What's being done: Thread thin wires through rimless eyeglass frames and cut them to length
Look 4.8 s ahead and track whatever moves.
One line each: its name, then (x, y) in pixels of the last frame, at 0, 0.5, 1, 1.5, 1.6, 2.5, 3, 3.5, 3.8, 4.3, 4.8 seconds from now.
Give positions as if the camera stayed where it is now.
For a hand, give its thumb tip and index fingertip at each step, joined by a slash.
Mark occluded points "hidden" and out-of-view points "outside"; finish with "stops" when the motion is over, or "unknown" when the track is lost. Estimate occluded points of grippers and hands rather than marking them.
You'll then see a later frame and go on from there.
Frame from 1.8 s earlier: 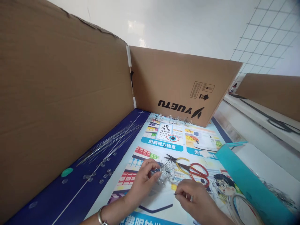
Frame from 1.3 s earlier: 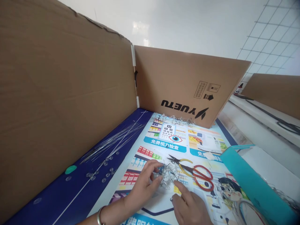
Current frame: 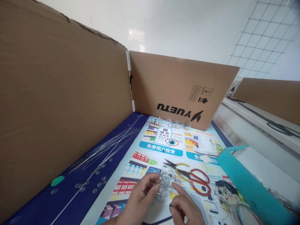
short black wire: hidden (176, 200) (178, 199) (177, 198) (177, 199) (165, 207) (163, 213) (168, 204) (170, 193) (169, 194) hidden
left hand: (158, 186)/(160, 180) (158, 182)/(160, 178) (158, 198)/(162, 195) (159, 193)/(164, 193) (159, 192)/(163, 193) (161, 188)/(164, 194) (162, 185)/(163, 191) (160, 185)/(160, 191) (159, 190)/(161, 196) (161, 193)/(165, 195) (161, 192)/(167, 196)

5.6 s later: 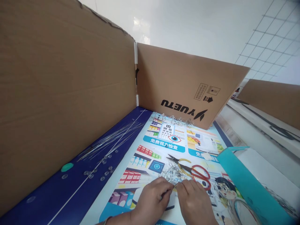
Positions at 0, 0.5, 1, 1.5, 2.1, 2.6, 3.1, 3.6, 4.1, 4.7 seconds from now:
short black wire: hidden hidden (175, 186) (175, 188) (174, 189) (174, 189) (174, 189) (174, 190) (175, 189) (174, 192)
left hand: (168, 190)/(175, 193) (166, 189)/(175, 190) (166, 188)/(175, 191) (167, 190)/(176, 194) (168, 187)/(175, 187) (169, 190)/(172, 195) (169, 192)/(172, 197) (169, 193)/(173, 197) (170, 189)/(176, 189) (169, 191)/(174, 194)
right hand: (183, 188)/(177, 189) (179, 188)/(176, 184) (180, 189)/(177, 188) (181, 191)/(179, 197) (180, 194)/(178, 200) (180, 193)/(178, 198) (179, 193)/(178, 199) (181, 194)/(178, 198) (181, 194)/(179, 199) (181, 197)/(179, 202)

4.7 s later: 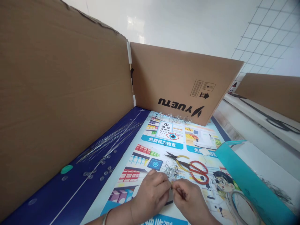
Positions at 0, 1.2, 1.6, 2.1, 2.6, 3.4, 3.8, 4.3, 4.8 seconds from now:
short black wire: (172, 187) (172, 187) (173, 189) (174, 188) (173, 182) (173, 182) (176, 178) (180, 182) hidden
left hand: (166, 186)/(171, 189) (164, 188)/(171, 190) (165, 195)/(169, 197) (173, 194)/(172, 196) (174, 192)/(180, 183) (175, 192)/(181, 180) (173, 201)/(179, 176) (174, 205)/(181, 182) (172, 188)/(167, 192)
right hand: (179, 191)/(177, 197) (178, 187)/(177, 192) (179, 185)/(179, 190) (181, 189)/(179, 192) (179, 184)/(180, 188) (179, 187)/(175, 190) (179, 185)/(177, 184) (186, 186)/(184, 190) (180, 194)/(179, 199)

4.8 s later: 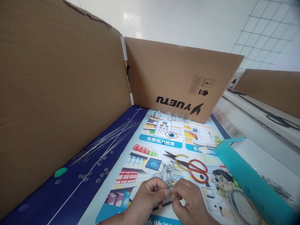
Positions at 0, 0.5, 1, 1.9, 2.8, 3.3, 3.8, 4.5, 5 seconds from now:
cluster of clear pieces and silver wire: (169, 175) (170, 176) (169, 179) (166, 181) (171, 183) (169, 190) (169, 184) (167, 179) (167, 174)
left hand: (171, 189)/(166, 193) (171, 195)/(165, 199) (168, 200)/(164, 203) (165, 208)/(166, 219) (167, 208)/(167, 217) unknown
right hand: (178, 195)/(178, 201) (177, 190)/(170, 185) (174, 195)/(168, 192) (173, 195)/(163, 189) (170, 201)/(167, 194) (166, 203)/(164, 196) (170, 195)/(165, 190) (204, 197)/(201, 195) (198, 191)/(193, 193)

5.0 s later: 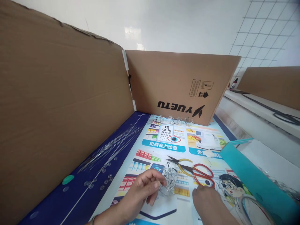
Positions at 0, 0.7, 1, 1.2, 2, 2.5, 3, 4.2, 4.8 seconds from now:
cluster of clear pieces and silver wire: (168, 179) (171, 171) (173, 173) (173, 174) (169, 174) (169, 180) (171, 177) (174, 173) (172, 171)
short black wire: hidden hidden hidden (180, 199) (169, 199) (171, 195) (174, 192) (171, 181) (168, 177)
left hand: (160, 182)/(163, 182) (161, 185)/(165, 172) (164, 193)/(167, 171) (164, 194)/(166, 170) (162, 185)/(162, 179) (170, 220)/(170, 209) (169, 216)/(178, 200) (173, 188)/(172, 191) (172, 182)/(171, 190)
right hand: (203, 198)/(198, 201) (201, 198)/(198, 200) (195, 194)/(192, 196) (189, 197)/(186, 204) (176, 202)/(171, 201) (177, 204)/(174, 206) (179, 200)/(180, 205) (182, 199)/(178, 202) (180, 201)/(175, 207)

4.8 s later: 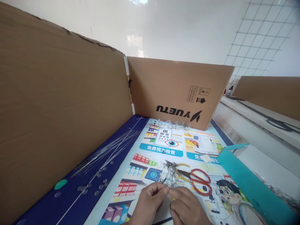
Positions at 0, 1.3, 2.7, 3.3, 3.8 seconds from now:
short black wire: (165, 181) (177, 182) (174, 187) stops
left hand: (169, 187)/(167, 195) (173, 202)/(176, 190) (169, 206)/(170, 187) (175, 218)/(178, 192) (176, 212)/(178, 197)
right hand: (176, 207)/(171, 212) (177, 195)/(174, 187) (176, 203)/(172, 190) (178, 196)/(174, 184) (177, 199)/(174, 187)

